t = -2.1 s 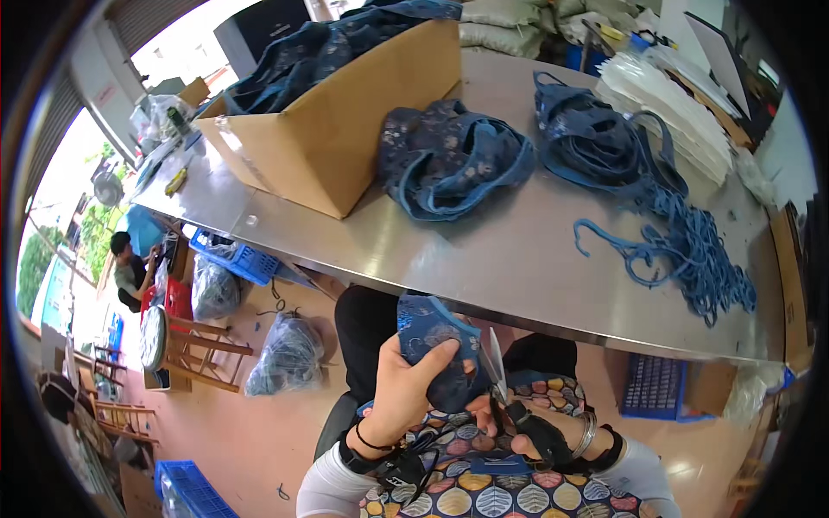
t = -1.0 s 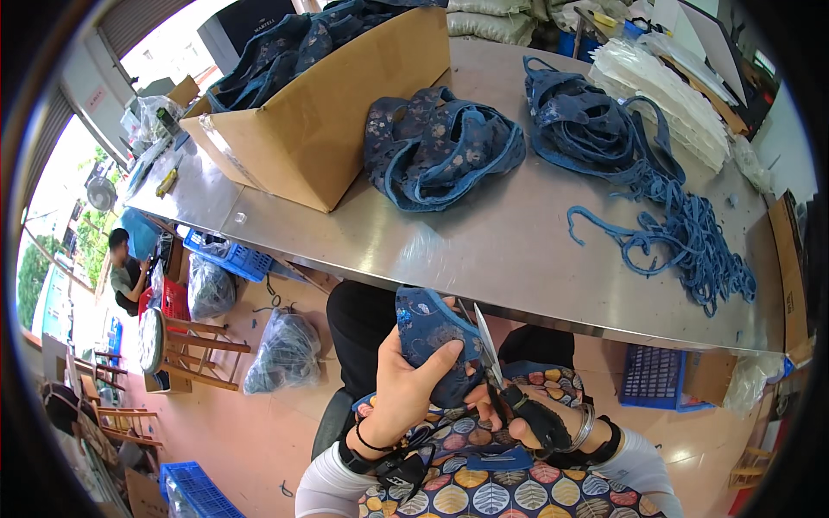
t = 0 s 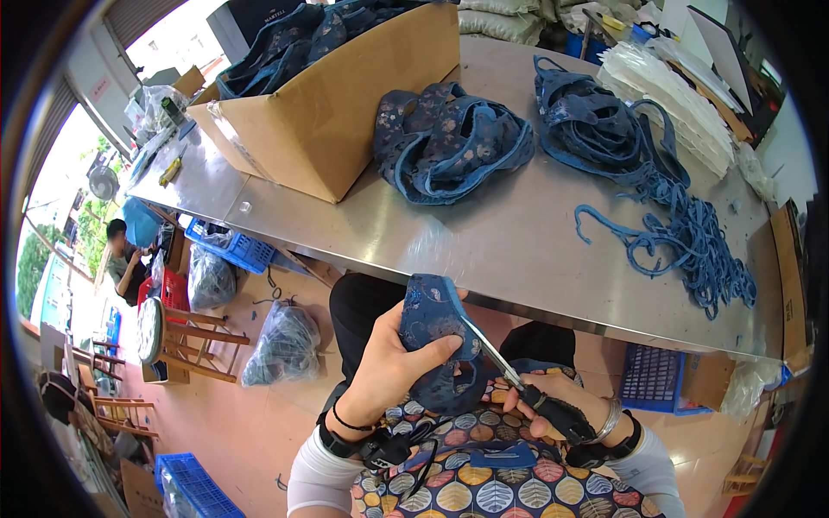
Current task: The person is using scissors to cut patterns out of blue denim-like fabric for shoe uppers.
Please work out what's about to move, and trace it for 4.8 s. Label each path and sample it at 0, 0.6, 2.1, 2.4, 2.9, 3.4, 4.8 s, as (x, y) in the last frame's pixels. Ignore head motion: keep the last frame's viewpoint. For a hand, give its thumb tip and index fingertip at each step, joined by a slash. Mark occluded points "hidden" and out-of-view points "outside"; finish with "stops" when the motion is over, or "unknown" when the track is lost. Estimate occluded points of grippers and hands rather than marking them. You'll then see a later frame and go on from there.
blue floral fabric piece: (442, 334) (446, 353) (460, 356) (463, 353) (465, 355) (460, 355) (478, 364)
left hand: (460, 342)/(458, 296) (457, 334)/(455, 291) (454, 334)/(465, 298) (461, 339)/(452, 286) (462, 344)/(450, 287) (448, 327)/(454, 292) (470, 345)/(470, 296)
right hand: (516, 435)/(512, 407) (517, 437)/(513, 404) (544, 440)/(513, 413) (543, 443)/(511, 414) (533, 449)/(517, 413) (526, 452)/(517, 412) (516, 402)/(490, 399)

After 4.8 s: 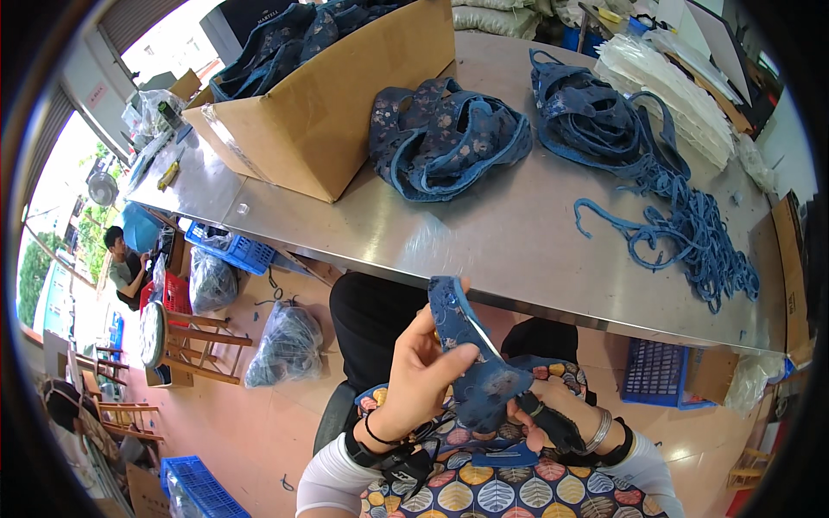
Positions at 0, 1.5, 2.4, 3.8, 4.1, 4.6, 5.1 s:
left hand: (469, 344)/(469, 294) (465, 348)/(445, 286) (474, 356)/(442, 281) (482, 365)/(454, 280) (482, 368)/(457, 281) (450, 336)/(448, 291) (459, 340)/(432, 275)
right hand: (517, 400)/(491, 397) (509, 445)/(520, 404) (542, 446)/(516, 439) (531, 451)/(502, 412) (524, 457)/(503, 402) (517, 453)/(499, 395) (521, 456)/(495, 400)

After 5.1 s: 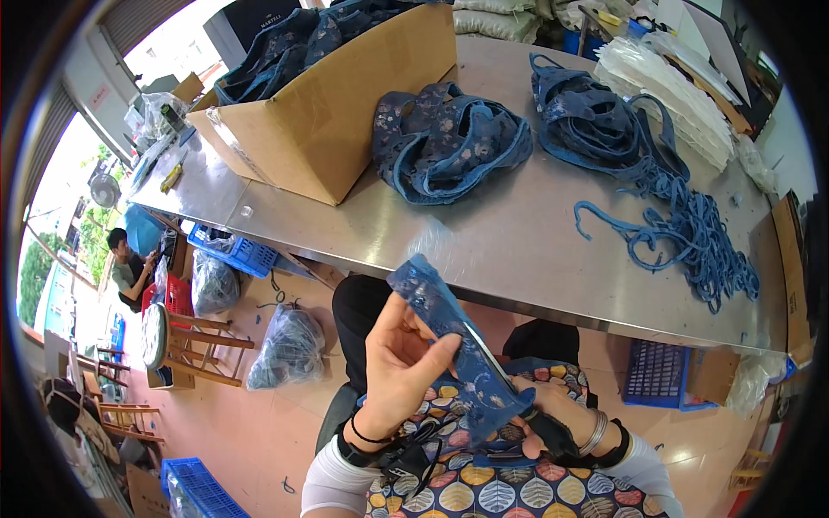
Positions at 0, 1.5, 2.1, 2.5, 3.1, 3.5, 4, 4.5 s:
blue floral fabric piece: (468, 354) (489, 364) (484, 365) (482, 363) (487, 367) (480, 367) (471, 333) (467, 328)
left hand: (460, 339)/(434, 276) (478, 353)/(460, 282) (472, 348)/(459, 283) (463, 340)/(466, 294) (477, 355)/(475, 295) (470, 353)/(473, 294) (467, 342)/(471, 294) (478, 344)/(481, 302)

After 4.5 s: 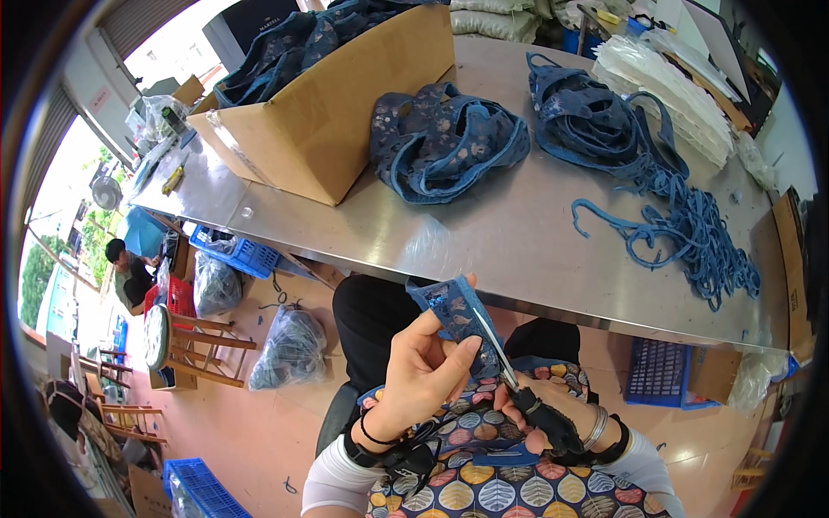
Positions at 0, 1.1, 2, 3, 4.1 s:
blue floral fabric piece: (464, 325) (461, 325) (466, 325) (468, 329) (440, 319)
left hand: (474, 341)/(477, 300) (477, 341)/(464, 287) (461, 329)/(463, 295) (455, 325)/(466, 291) (464, 347)/(466, 314)
right hand: (515, 453)/(505, 403) (515, 439)/(502, 403) (519, 437)/(504, 403) (506, 444)/(513, 398) (502, 427)/(498, 399)

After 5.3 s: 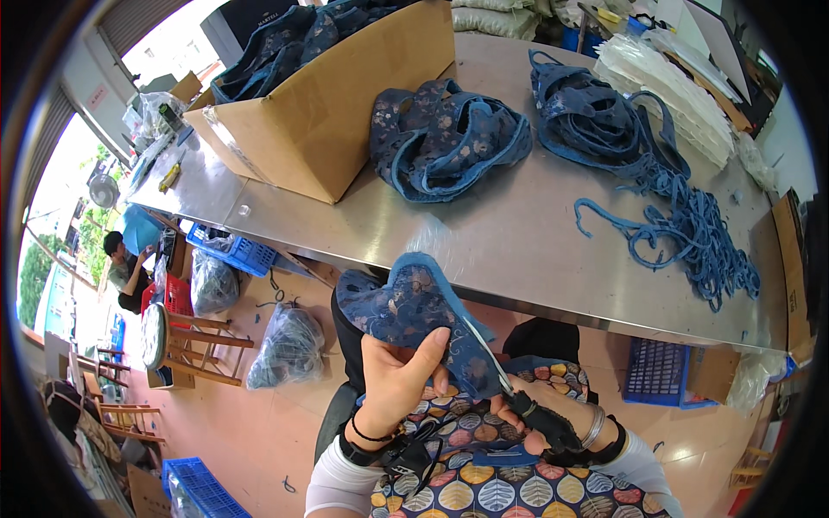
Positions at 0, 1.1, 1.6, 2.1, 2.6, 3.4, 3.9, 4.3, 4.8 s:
blue floral fabric piece: (420, 315) (427, 318) (438, 327) (436, 325) (433, 331) (435, 334) (428, 330) (423, 329) (431, 332)
left hand: (441, 331)/(443, 321) (453, 336)/(454, 321) (476, 350)/(461, 291) (467, 339)/(458, 288) (478, 336)/(433, 275) (487, 346)/(450, 276) (471, 338)/(458, 285) (469, 336)/(458, 285) (478, 348)/(470, 289)
right hand: (500, 429)/(498, 409) (517, 395)/(493, 396) (501, 402)/(498, 401) (492, 422)/(497, 396) (502, 440)/(494, 393) (512, 379)/(493, 392) (522, 382)/(499, 386) (524, 393)/(504, 395) (538, 438)/(506, 397)

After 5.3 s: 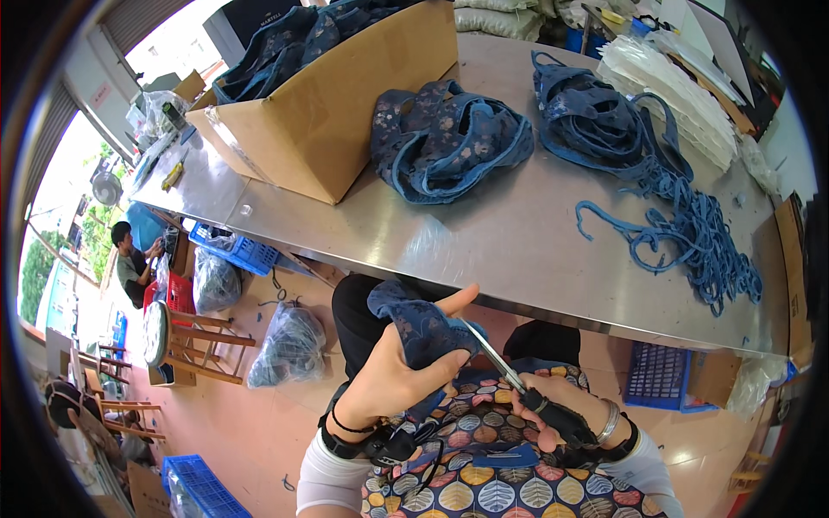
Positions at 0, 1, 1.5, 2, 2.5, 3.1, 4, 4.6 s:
blue floral fabric piece: (424, 330) (430, 335) (422, 343) (417, 345) (421, 347) (431, 355) (447, 350) (441, 349)
black-handled scissors: (523, 391) (522, 401) (525, 408) (526, 412) (523, 413) (524, 417) (522, 410) (520, 410)
left hand: (466, 363)/(469, 297) (444, 362)/(454, 305) (436, 374)/(454, 312) (429, 381)/(456, 320) (433, 364)/(446, 294) (430, 368)/(452, 356) (444, 350)/(465, 326) (450, 353)/(465, 320)
right hand: (518, 426)/(510, 406) (535, 422)/(512, 418) (525, 398)/(504, 415) (524, 433)/(530, 429) (520, 403)/(502, 422) (534, 430)/(513, 432) (527, 459)/(516, 419) (516, 443)/(506, 419)

